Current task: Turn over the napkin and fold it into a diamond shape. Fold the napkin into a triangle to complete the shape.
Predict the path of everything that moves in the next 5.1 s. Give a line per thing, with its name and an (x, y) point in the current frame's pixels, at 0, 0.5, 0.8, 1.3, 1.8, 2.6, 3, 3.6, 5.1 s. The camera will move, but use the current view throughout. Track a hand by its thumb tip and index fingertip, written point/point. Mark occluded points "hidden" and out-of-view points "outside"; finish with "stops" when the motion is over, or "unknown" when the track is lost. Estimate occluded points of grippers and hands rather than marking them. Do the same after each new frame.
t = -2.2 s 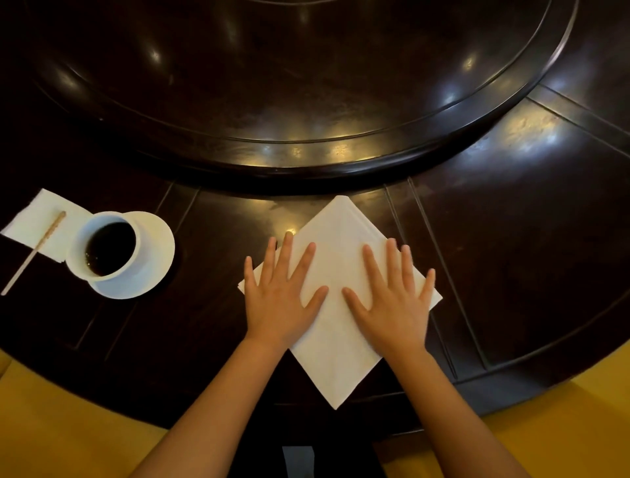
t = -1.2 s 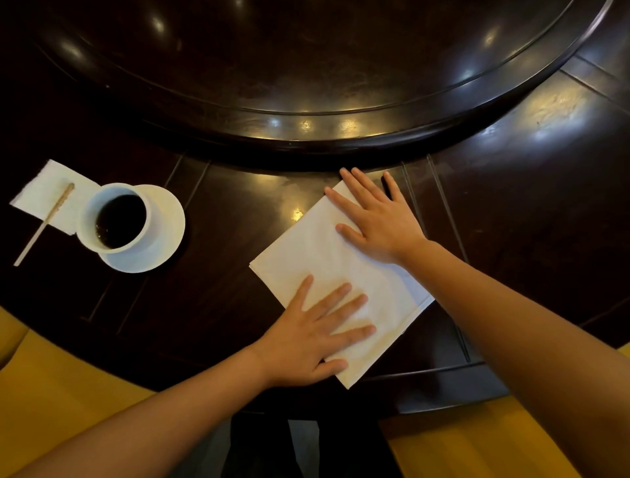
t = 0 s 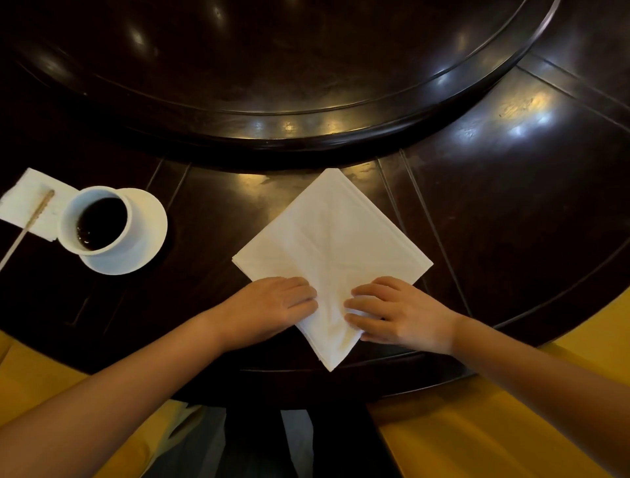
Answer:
white cloth napkin: (332, 264) (332, 265) (328, 271) (325, 240) (324, 245) (326, 244) (327, 245) (321, 245) (312, 251)
left hand: (294, 307)/(308, 304) (289, 307)/(298, 300) (282, 312)/(286, 306) (271, 253)/(269, 243) (282, 244)/(280, 234) (332, 238)/(342, 205) (337, 237)/(345, 203) (275, 276)/(275, 237) (298, 247)/(278, 208)
right hand: (361, 331)/(352, 317) (372, 309)/(368, 308) (371, 312)/(368, 306) (374, 255)/(374, 248) (363, 233)/(368, 233) (338, 254)/(351, 219) (386, 266)/(413, 233) (303, 231)/(300, 196) (362, 193)/(363, 183)

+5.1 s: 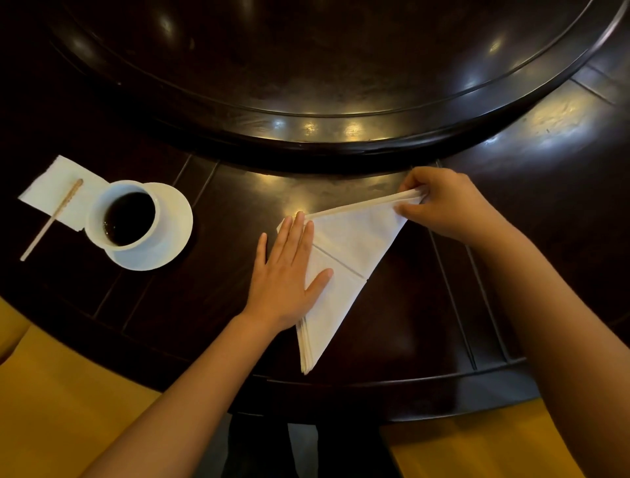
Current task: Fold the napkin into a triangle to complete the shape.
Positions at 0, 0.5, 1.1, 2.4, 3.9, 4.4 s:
white cloth napkin: (337, 261) (336, 261) (322, 287) (323, 292) (315, 292) (307, 288)
left hand: (325, 257)/(305, 215) (274, 211)/(307, 241) (293, 220)/(295, 236) (309, 244)/(304, 203) (335, 358)/(330, 306) (325, 348)/(313, 305)
right hand: (396, 206)/(397, 195) (392, 216)/(394, 205) (327, 337)/(325, 331) (300, 346)/(316, 271) (337, 311)/(321, 276) (325, 308)/(304, 277)

